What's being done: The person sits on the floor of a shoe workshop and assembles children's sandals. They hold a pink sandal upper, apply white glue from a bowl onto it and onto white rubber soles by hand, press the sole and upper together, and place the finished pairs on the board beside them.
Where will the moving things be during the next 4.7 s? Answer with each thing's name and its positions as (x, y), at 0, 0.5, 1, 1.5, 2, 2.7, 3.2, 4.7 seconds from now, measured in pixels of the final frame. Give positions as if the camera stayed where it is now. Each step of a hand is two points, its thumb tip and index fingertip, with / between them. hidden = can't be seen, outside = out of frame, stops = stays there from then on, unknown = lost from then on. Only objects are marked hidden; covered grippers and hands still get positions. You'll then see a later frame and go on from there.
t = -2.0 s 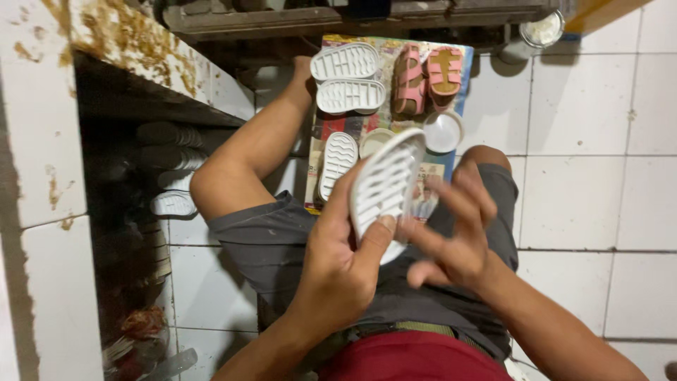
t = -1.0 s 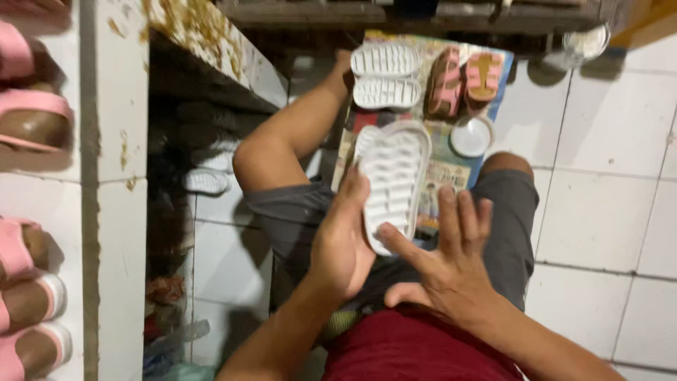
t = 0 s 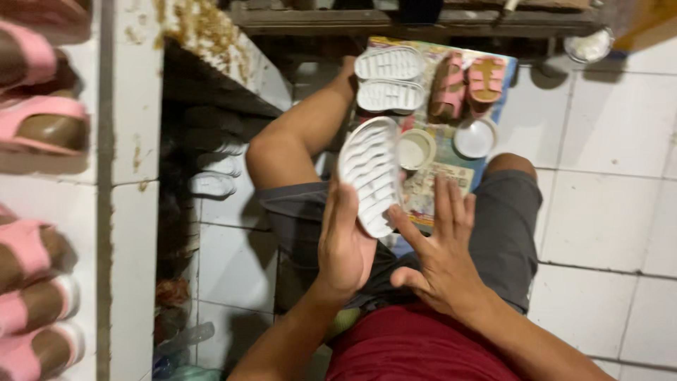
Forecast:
white rubber sole: (371, 176) (399, 229) (374, 191) (390, 81) (374, 76) stops
white rubber sole: (374, 149) (374, 149) (374, 149) (374, 149) (373, 146) (366, 173) (417, 198) (421, 232)
left hand: (339, 186)/(362, 153) (375, 238)/(388, 195) (339, 183)/(375, 163) (400, 174)/(376, 140) (379, 182)/(376, 145) (375, 204)/(371, 167) (411, 229)/(410, 185) (413, 248)/(414, 202)
right hand: (391, 282)/(391, 215) (405, 257)/(398, 187) (384, 282)/(395, 217) (375, 104)/(436, 48) (380, 135)/(407, 91) (432, 202)/(435, 186) (432, 251)/(428, 182) (460, 313)/(430, 224)

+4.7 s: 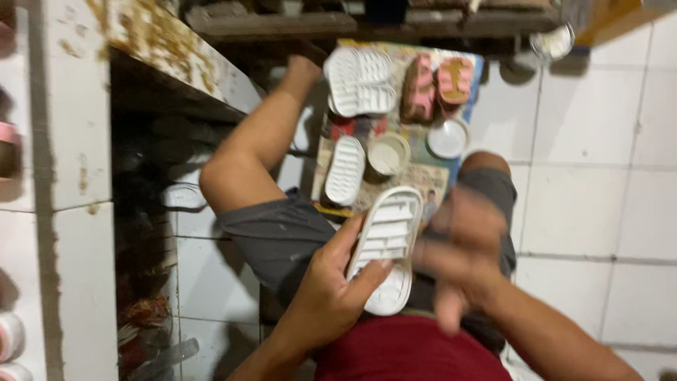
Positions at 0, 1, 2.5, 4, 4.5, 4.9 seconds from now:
white rubber sole: (385, 250) (333, 204) (385, 239) (374, 71) (377, 76) (377, 76)
white rubber sole: (345, 169) (345, 169) (345, 169) (353, 163) (350, 176) (360, 216)
left hand: (388, 259)/(387, 211) (350, 215)/(298, 173) (363, 241)/(361, 198) (367, 195)/(353, 155) (349, 182)/(345, 166) (363, 231)/(360, 199)
right hand: (437, 325)/(404, 233) (404, 294)/(378, 240) (399, 290)/(398, 220) (366, 103)/(404, 46) (388, 187)/(392, 159) (413, 222)/(412, 198)

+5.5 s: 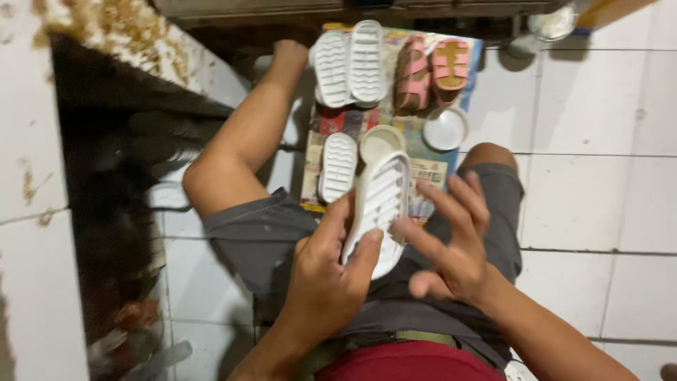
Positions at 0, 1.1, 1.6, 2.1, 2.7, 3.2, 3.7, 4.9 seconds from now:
white rubber sole: (378, 214) (315, 221) (380, 253) (381, 207) (338, 184) (364, 200) (350, 195) (362, 239)
left hand: (375, 234)/(367, 192) (317, 223)/(316, 179) (383, 266)/(385, 203) (387, 233)/(381, 168) (357, 216)/(321, 156) (329, 204)/(357, 163) (322, 195)/(346, 163) (328, 239)/(351, 206)
right hand: (417, 293)/(401, 219) (398, 184)/(412, 177) (423, 304)/(398, 228) (439, 323)/(413, 240) (377, 334)/(369, 256) (368, 318)/(360, 236) (346, 320)/(341, 237) (356, 298)/(347, 224)

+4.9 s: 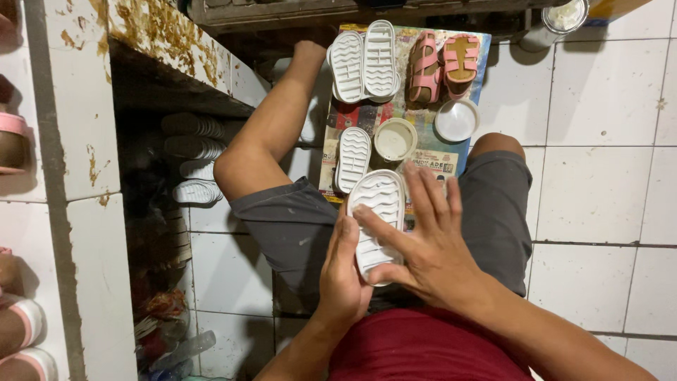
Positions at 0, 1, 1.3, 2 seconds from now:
white rubber sole: (378, 224) (352, 133) (367, 58) (365, 54)
left hand: (346, 222)/(366, 193) (302, 108)/(317, 101) (317, 6)/outside (350, 107)/(336, 86)
right hand: (372, 275)/(364, 208) (394, 112)/(393, 88) (380, 29)/(399, 1) (387, 147)/(388, 114)

